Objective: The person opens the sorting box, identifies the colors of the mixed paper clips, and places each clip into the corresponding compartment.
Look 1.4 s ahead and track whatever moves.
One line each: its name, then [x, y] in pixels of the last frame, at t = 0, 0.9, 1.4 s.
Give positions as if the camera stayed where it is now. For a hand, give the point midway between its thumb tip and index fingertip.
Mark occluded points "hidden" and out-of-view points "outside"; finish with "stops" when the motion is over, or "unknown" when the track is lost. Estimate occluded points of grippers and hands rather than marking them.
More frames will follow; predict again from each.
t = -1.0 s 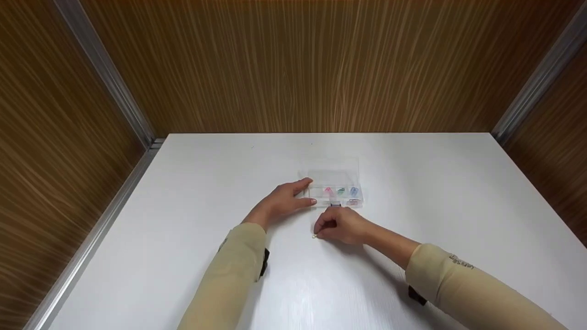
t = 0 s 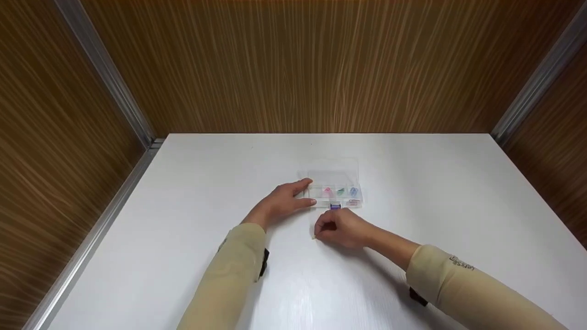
yellow paper clip: [315, 237] [331, 193] [326, 193]
right hand: [324, 234] [338, 191] [334, 189]

